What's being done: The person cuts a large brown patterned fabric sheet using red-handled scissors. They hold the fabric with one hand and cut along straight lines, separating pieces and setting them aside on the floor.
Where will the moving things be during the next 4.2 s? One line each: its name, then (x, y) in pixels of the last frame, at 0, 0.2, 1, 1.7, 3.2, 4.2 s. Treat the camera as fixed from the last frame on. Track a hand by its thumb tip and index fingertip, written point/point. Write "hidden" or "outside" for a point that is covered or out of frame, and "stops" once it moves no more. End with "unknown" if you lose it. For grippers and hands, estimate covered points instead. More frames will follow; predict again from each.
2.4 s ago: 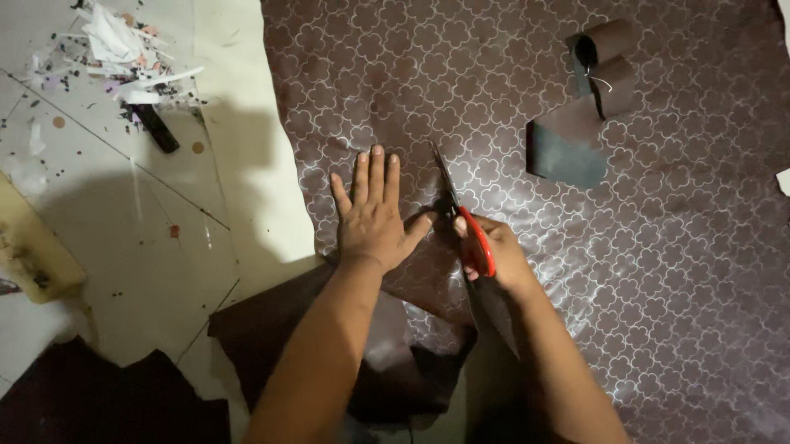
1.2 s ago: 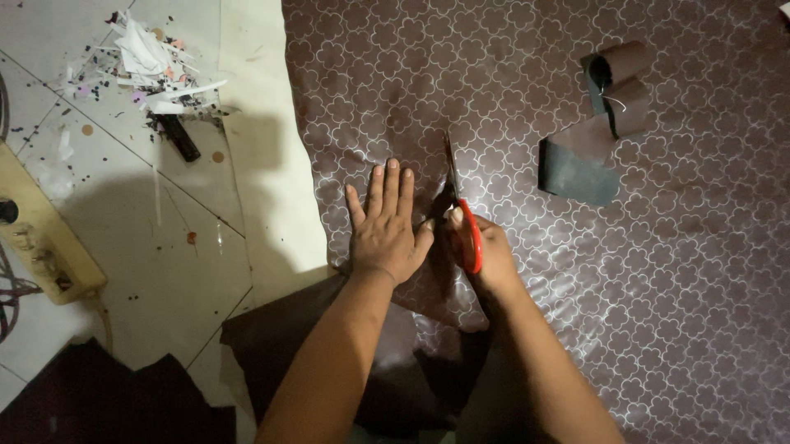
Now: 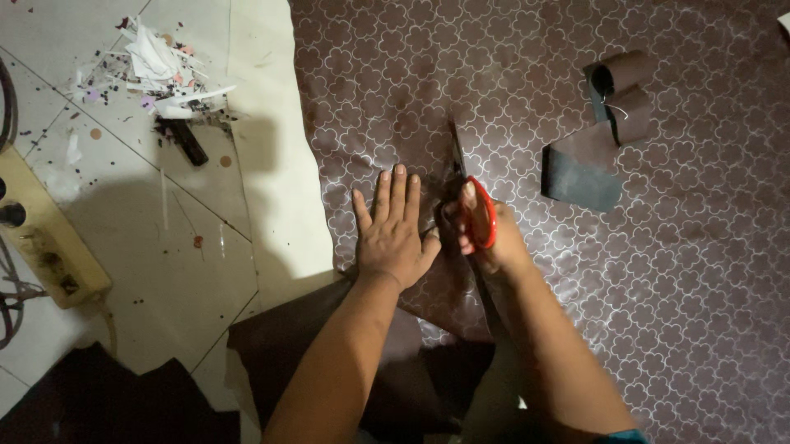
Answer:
red-handled scissors: (472, 192) (474, 183) (470, 176) (462, 148) (457, 129) (452, 96)
right hand: (468, 185)/(452, 209) (476, 172)/(458, 200) (465, 173)/(452, 196) (461, 141)/(445, 172) (454, 120)/(447, 151) (448, 88)/(438, 122)

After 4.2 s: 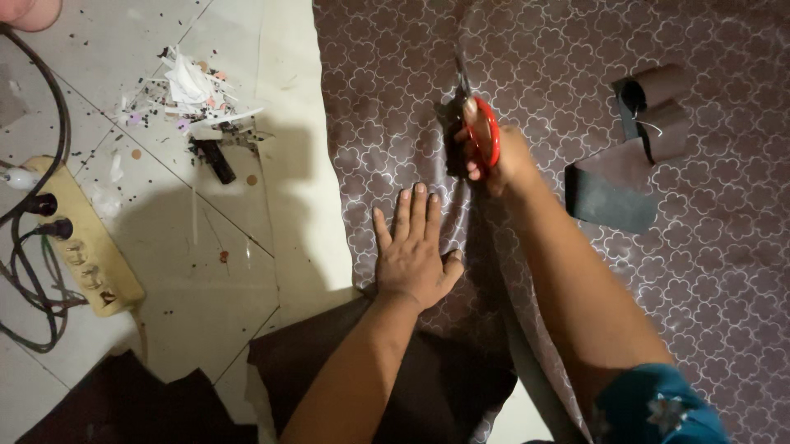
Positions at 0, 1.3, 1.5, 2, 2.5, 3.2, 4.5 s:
red-handled scissors: (475, 113) (477, 110) (477, 110) (465, 109) (467, 130) (468, 132) (459, 104)
long brown patterned fabric strip: (420, 265) (419, 265) (419, 264) (418, 265) (401, 232) (403, 197) (407, 199)
left hand: (455, 254)/(430, 194) (454, 254)/(430, 196) (455, 253)/(430, 194) (452, 257)/(428, 196) (419, 121)/(401, 71) (424, 133)/(401, 83) (405, 129)/(400, 87)
right hand: (471, 106)/(462, 139) (477, 94)/(466, 135) (476, 94)/(464, 134) (463, 102)/(448, 138) (461, 127)/(449, 154) (462, 129)/(444, 154) (468, 97)/(433, 123)

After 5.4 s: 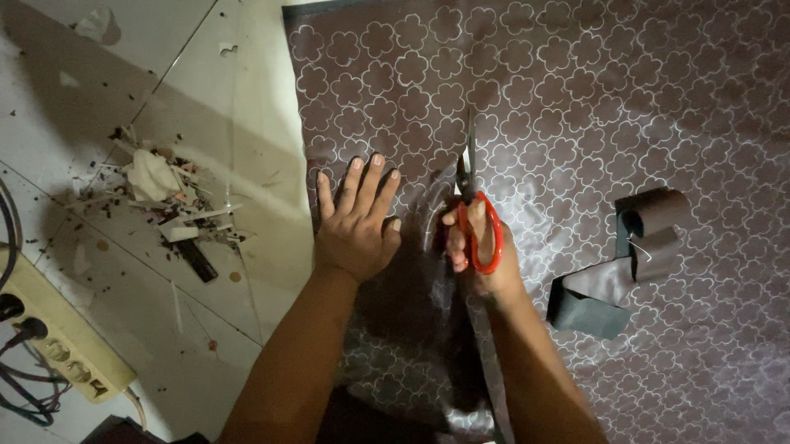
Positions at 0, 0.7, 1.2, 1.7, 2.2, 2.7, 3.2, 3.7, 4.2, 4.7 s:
red-handled scissors: (475, 205) (474, 186) (479, 176) (477, 159) (479, 142) (474, 143) (471, 122) (479, 114) (477, 99) (475, 79)
right hand: (483, 200)/(450, 220) (476, 185)/(450, 206) (482, 174)/(458, 198) (478, 155)/(455, 178) (483, 135)/(459, 163) (473, 136)/(455, 161) (474, 112)/(446, 141) (484, 103)/(460, 137) (473, 89)/(457, 123) (469, 68)/(456, 105)

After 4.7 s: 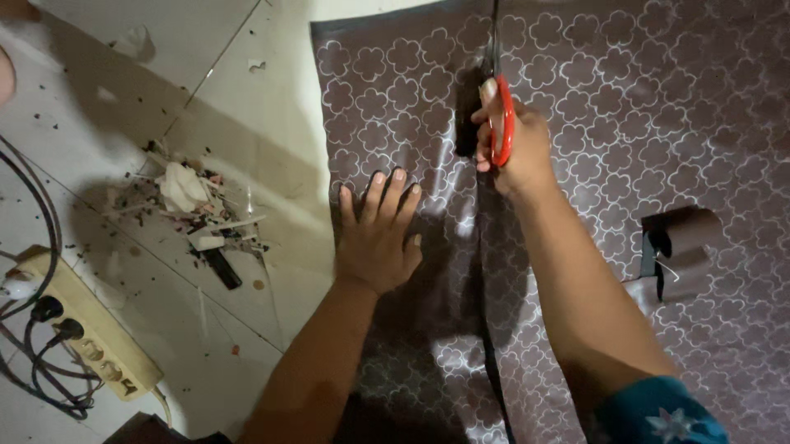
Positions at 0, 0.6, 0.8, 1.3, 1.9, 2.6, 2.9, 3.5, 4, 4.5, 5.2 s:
red-handled scissors: (499, 94) (500, 116) (525, 278) (533, 355) outside outside outside outside outside outside outside
long brown patterned fabric strip: (420, 318) (418, 319) (420, 315) (425, 307) outside outside outside outside outside outside outside
left hand: (418, 239)/(416, 188) (415, 232)/(413, 187) (406, 225)/(400, 179) (388, 264)/(338, 252) outside outside outside outside outside outside outside
right hand: (492, 84)/(478, 118) (491, 131)/(490, 144) (516, 287)/(535, 282) (517, 377)/(530, 352) outside outside outside outside outside outside outside

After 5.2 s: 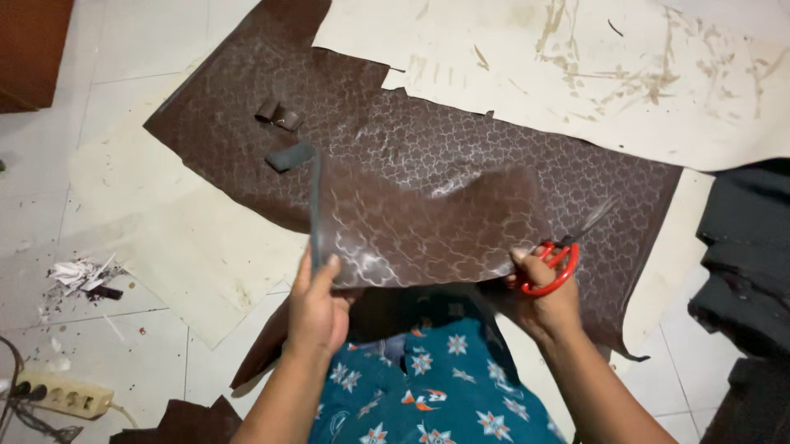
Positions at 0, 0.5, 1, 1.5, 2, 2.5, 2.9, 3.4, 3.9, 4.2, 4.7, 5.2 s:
red-handled scissors: (563, 249) (535, 230) (516, 218) (503, 209) (489, 219) (461, 238) (451, 257) (448, 250) (448, 248) (449, 247) (449, 248) (447, 236)
long brown patterned fabric strip: (426, 234) (734, 65) (706, 19) (515, 169) (496, 185) (486, 185) (489, 168) (489, 185) stops
left hand: (340, 261)/(340, 237) (610, 74)/(622, 53) outside (376, 208)/(376, 200) (391, 217)/(398, 228) (418, 203)/(422, 219) (431, 202)/(435, 212) (428, 224)/(433, 231) stops
right hand: (521, 256)/(531, 258) outside outside (482, 207)/(489, 212) (472, 224)/(484, 226) (452, 236)/(454, 244) (449, 252)/(436, 267) (445, 247)/(433, 261) (445, 245)/(437, 259) (446, 245)/(437, 261) (445, 246)/(439, 264) (447, 230)/(437, 248)

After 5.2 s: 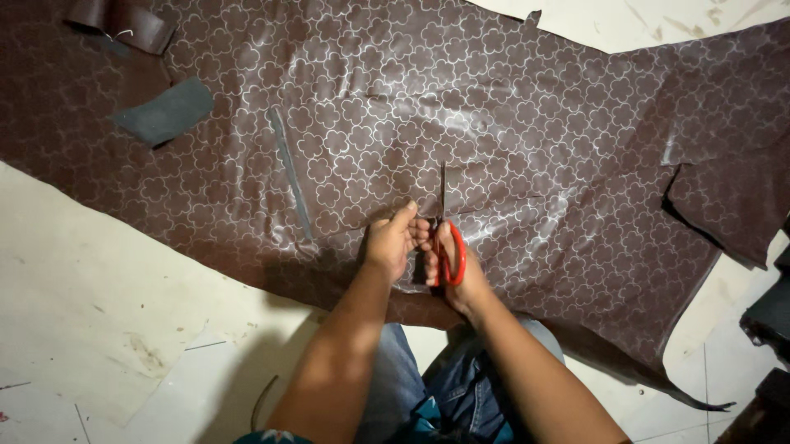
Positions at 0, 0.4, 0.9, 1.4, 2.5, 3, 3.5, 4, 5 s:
red-handled scissors: (447, 231) (446, 232) (455, 232) (467, 226) (460, 209) (456, 213) (451, 216) (453, 200) (448, 201)
right hand: (447, 224)/(430, 247) (452, 227)/(430, 248) (459, 226)/(439, 249) (463, 225)/(455, 247) (471, 202)/(454, 233) (465, 205)/(445, 234) (451, 211)/(440, 236) (450, 200)/(445, 221) (450, 196)/(443, 215)

